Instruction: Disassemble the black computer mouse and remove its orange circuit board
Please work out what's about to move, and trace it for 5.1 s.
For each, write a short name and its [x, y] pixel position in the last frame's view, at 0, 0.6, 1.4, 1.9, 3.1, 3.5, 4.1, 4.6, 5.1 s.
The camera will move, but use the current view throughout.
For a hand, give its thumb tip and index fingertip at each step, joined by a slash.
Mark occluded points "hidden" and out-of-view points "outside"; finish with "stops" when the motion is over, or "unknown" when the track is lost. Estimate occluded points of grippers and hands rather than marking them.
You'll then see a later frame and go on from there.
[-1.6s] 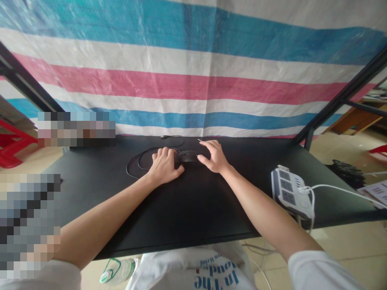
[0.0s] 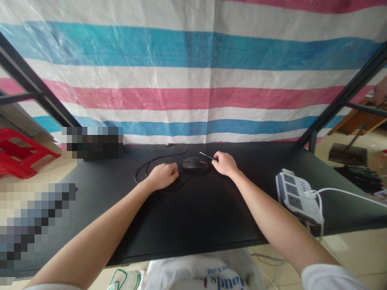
black wired computer mouse: [195, 165] [195, 165] [195, 164] [197, 160] [196, 165] [190, 170] [182, 161] stops
left hand: [177, 171]/[173, 175] [177, 171]/[173, 175] [177, 172]/[173, 175] [180, 167]/[178, 159] [178, 164]/[175, 172] [187, 174]/[186, 164] [184, 164]/[180, 159] stops
right hand: [214, 159]/[213, 159] [212, 157]/[213, 156] [196, 171]/[197, 157] [209, 148]/[206, 165] [203, 153]/[205, 168] [197, 158]/[201, 171] [213, 158]/[214, 154] [213, 158]/[212, 158] [213, 158]/[214, 154]

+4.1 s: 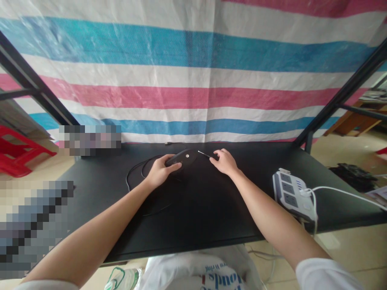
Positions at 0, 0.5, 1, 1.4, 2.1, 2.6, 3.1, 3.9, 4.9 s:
small black-handled screwdriver: [209, 155] [209, 156] [211, 153] [211, 152] [210, 152] [209, 154] [208, 154] [204, 155] [202, 160]
right hand: [211, 158]/[212, 154] [211, 157]/[211, 157] [212, 157]/[213, 153] [212, 156]/[213, 153] [210, 152]/[210, 155] [209, 152]/[210, 160] [208, 153]/[209, 156] [205, 156]/[206, 157] [200, 161]/[200, 160]

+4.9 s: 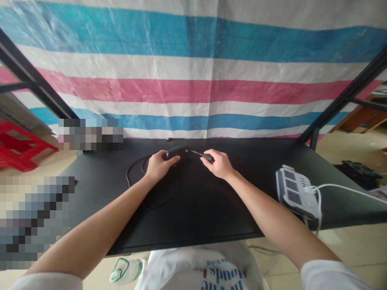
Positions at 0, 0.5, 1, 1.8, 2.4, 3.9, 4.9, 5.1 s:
black wired computer mouse: [177, 154] [176, 154] [178, 155] [179, 156] [178, 155] [178, 156] [186, 150] [186, 146]
small black-handled screwdriver: [204, 155] [204, 154] [205, 153] [204, 152] [205, 153] [205, 153] [208, 144] [207, 140]
left hand: [181, 156]/[173, 157] [180, 154]/[174, 155] [181, 156]/[174, 158] [182, 157]/[175, 157] [180, 155]/[178, 158] [181, 157]/[179, 159] [187, 150]/[185, 151] [187, 145]/[185, 146]
right hand: [202, 157]/[202, 156] [203, 155]/[202, 154] [204, 155]/[204, 150] [203, 155]/[202, 149] [204, 155]/[203, 150] [205, 154]/[202, 155] [207, 139]/[207, 144] [206, 134]/[206, 139]

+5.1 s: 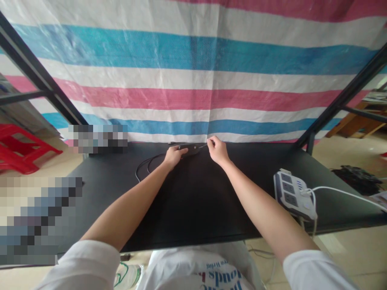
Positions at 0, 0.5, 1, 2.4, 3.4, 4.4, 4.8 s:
left hand: [188, 148]/[187, 150] [188, 146]/[186, 150] [185, 142]/[184, 141] [187, 142]/[184, 150] [187, 142]/[184, 144] stops
right hand: [207, 139]/[207, 144] [208, 140]/[207, 143] [207, 143]/[206, 145] [209, 143]/[209, 145] [203, 145]/[203, 146] [205, 148]/[205, 145] [206, 144]/[207, 148]

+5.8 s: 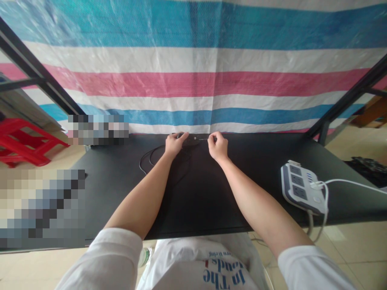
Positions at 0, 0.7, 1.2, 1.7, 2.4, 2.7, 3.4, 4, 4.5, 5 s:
right hand: [209, 135]/[209, 138] [210, 134]/[212, 137] [209, 137]/[212, 134] [210, 133]/[210, 138] [209, 138]/[211, 134] [210, 133]/[211, 138] [208, 136]/[212, 131] [209, 135]/[210, 135] stops

